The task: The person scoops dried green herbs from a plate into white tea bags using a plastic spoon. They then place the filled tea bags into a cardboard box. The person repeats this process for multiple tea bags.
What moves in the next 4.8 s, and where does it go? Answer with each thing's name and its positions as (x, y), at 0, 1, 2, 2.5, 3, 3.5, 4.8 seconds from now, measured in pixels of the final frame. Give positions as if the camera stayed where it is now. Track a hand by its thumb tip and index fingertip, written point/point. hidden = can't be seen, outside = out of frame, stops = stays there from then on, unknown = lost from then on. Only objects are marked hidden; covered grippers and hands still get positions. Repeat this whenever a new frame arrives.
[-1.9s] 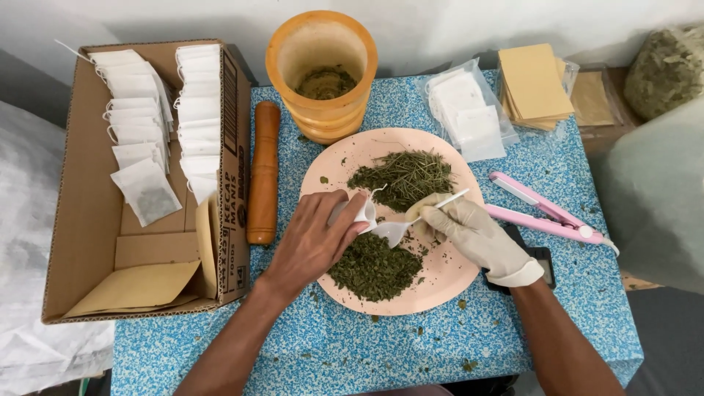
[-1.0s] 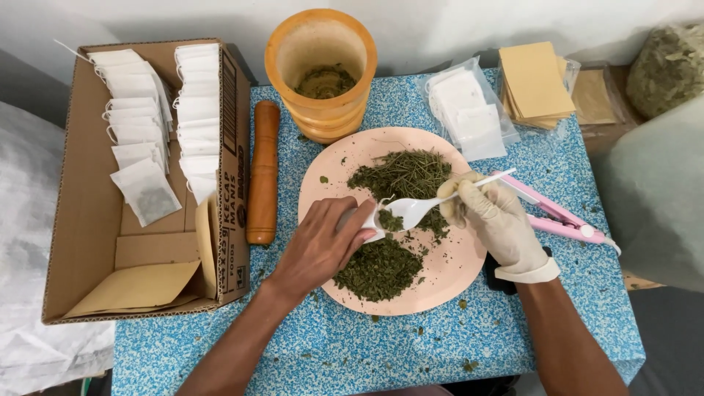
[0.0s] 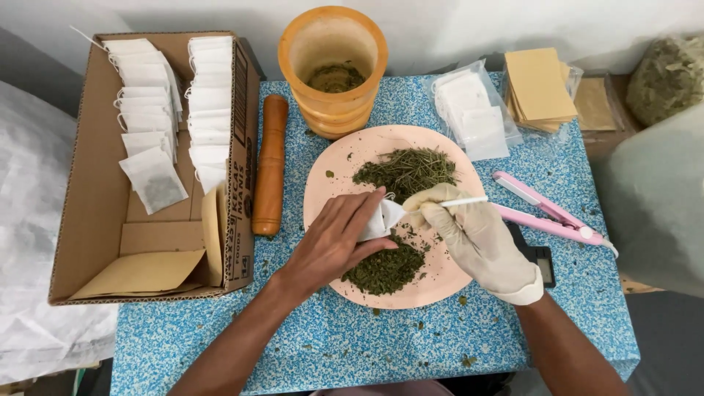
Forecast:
white tea bag: (380, 220) (380, 223) (362, 207) (355, 195) (359, 198) (375, 215) (368, 206)
white plastic spoon: (429, 208) (423, 210) (451, 194) (414, 199) (429, 204) (449, 185) (459, 209)
left hand: (392, 245)/(385, 192) (387, 241)/(390, 196) (376, 224)/(365, 172) (370, 215)/(352, 159) (370, 216)/(357, 169) (384, 238)/(381, 189) (375, 225)/(371, 182)
right hand: (428, 201)/(403, 210) (417, 204)/(398, 208) (480, 182)/(452, 186) (419, 191)/(404, 198) (438, 182)/(424, 198) (466, 163)/(447, 174) (478, 208)/(451, 209)

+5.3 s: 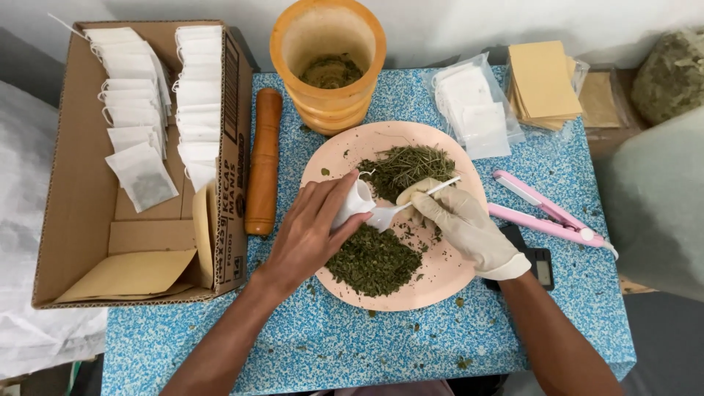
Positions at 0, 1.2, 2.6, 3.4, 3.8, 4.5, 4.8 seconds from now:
white tea bag: (355, 202) (367, 212) (365, 211) (353, 200) (356, 204) (375, 213) (383, 214)
white plastic spoon: (408, 205) (448, 183) (419, 239) (398, 253) (396, 260) stops
left hand: (367, 219)/(359, 174) (374, 234)/(372, 190) (369, 227)/(365, 188) (360, 215)/(350, 175) (364, 217)/(355, 177) (357, 213)/(359, 206) (363, 213)/(359, 216)
right hand: (417, 194)/(400, 204) (466, 162)/(444, 173) (427, 248)/(415, 240) (411, 277)/(389, 255) (410, 339)/(388, 262) (384, 196)/(385, 190) (387, 203)/(392, 193)

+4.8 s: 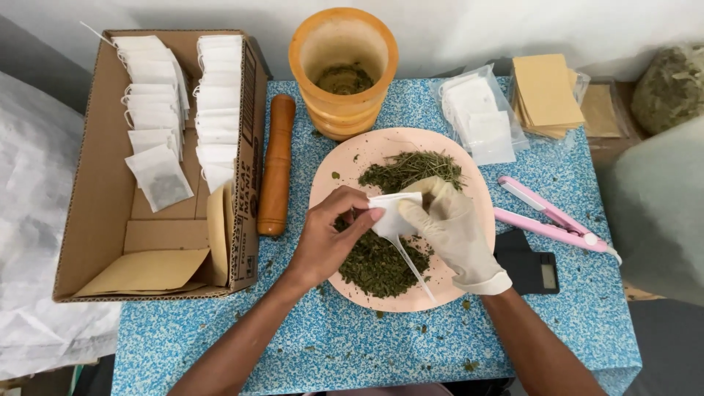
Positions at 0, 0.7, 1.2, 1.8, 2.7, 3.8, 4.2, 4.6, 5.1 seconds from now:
white tea bag: (394, 213) (386, 206) (389, 209) (389, 193) (387, 203) (393, 201) (387, 204) (381, 204) (375, 202)
left hand: (376, 212)/(372, 215) (367, 204)/(362, 214) (372, 208)/(364, 219) (372, 217)/(369, 216) (392, 234)/(387, 215) (385, 229)/(381, 214) (380, 222)/(383, 216) (379, 224)/(382, 205) (379, 228)/(377, 206)
right hand: (398, 203)/(403, 195) (380, 228)/(387, 217) (388, 219)/(394, 210) (394, 215)/(394, 208) (382, 227)/(387, 214) (391, 208)/(386, 207) (393, 213)/(391, 215) (447, 233)/(438, 224) (502, 298)/(498, 245)

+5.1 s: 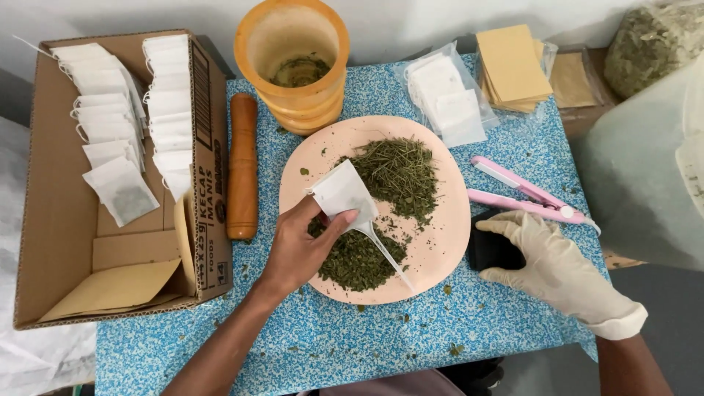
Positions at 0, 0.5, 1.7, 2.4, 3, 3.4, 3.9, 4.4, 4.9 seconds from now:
white tea bag: (344, 195) (343, 195) (342, 195) (342, 194) (344, 194) (344, 195) (345, 195) (353, 195) (363, 193)
left hand: (351, 220)/(347, 199) (350, 221)/(345, 199) (350, 221)/(348, 197) (349, 220)/(347, 200) (351, 221)/(347, 199) (351, 221)/(348, 200) (352, 222)/(347, 198) (352, 214)/(356, 198) (345, 206)/(352, 210)
right hand: (484, 279)/(477, 227) (518, 248)/(511, 227) (528, 249)/(514, 226) (525, 215)/(535, 180) (480, 260)/(493, 195) (481, 245)/(500, 195) (479, 247)/(497, 194) (359, 227)/(358, 193) (366, 225)/(370, 211)

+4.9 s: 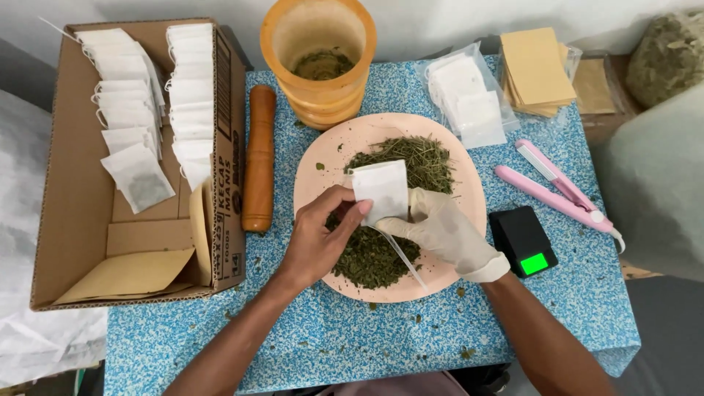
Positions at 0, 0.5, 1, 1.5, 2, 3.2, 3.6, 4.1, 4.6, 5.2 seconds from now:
white tea bag: (381, 191) (384, 191) (378, 184) (377, 189) (386, 194) (383, 196) (382, 193) (379, 205) (401, 208) (515, 212)
left hand: (363, 203)/(370, 207) (364, 206)/(361, 216) (372, 213)/(365, 218) (368, 210)/(362, 219) (374, 214)/(366, 223) (374, 217)/(357, 236) (377, 217)/(374, 228) (382, 210)/(387, 225) (380, 227)/(379, 229) (374, 224)/(380, 215)
right hand: (381, 224)/(384, 210) (387, 220)/(393, 209) (381, 215)/(380, 205) (383, 216)/(384, 208) (365, 220)/(367, 201) (372, 217)/(372, 207) (372, 217)/(373, 201) (386, 215)/(386, 212) (411, 190)/(409, 185) (525, 196)/(526, 197)

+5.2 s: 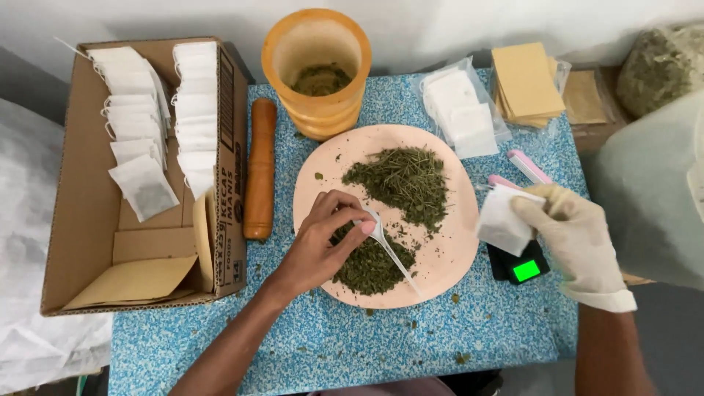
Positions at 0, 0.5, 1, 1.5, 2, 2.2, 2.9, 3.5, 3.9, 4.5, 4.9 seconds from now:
white tea bag: (508, 219) (519, 229) (519, 229) (519, 228) (480, 205) (388, 207) (186, 143) (143, 169) (160, 184) (164, 167) (146, 149)
left hand: (370, 231)/(377, 222) (370, 228)/(377, 221) (367, 225)/(374, 220) (367, 224)/(373, 219) (367, 226)/(376, 214) (368, 239)/(348, 177) (178, 153)/(182, 161) (156, 187)/(140, 141) (138, 143)/(139, 121) (97, 147)/(94, 123) (169, 182)/(155, 182)
right hand: (517, 203)/(518, 204) (549, 211)/(562, 199) (546, 225)/(565, 238) (541, 223)/(557, 235) (498, 213)/(507, 195) (404, 213)/(417, 193) (183, 141)/(188, 122) (141, 155)/(149, 142) (156, 168)/(169, 161) (175, 160)/(174, 136) (157, 147)/(157, 147)

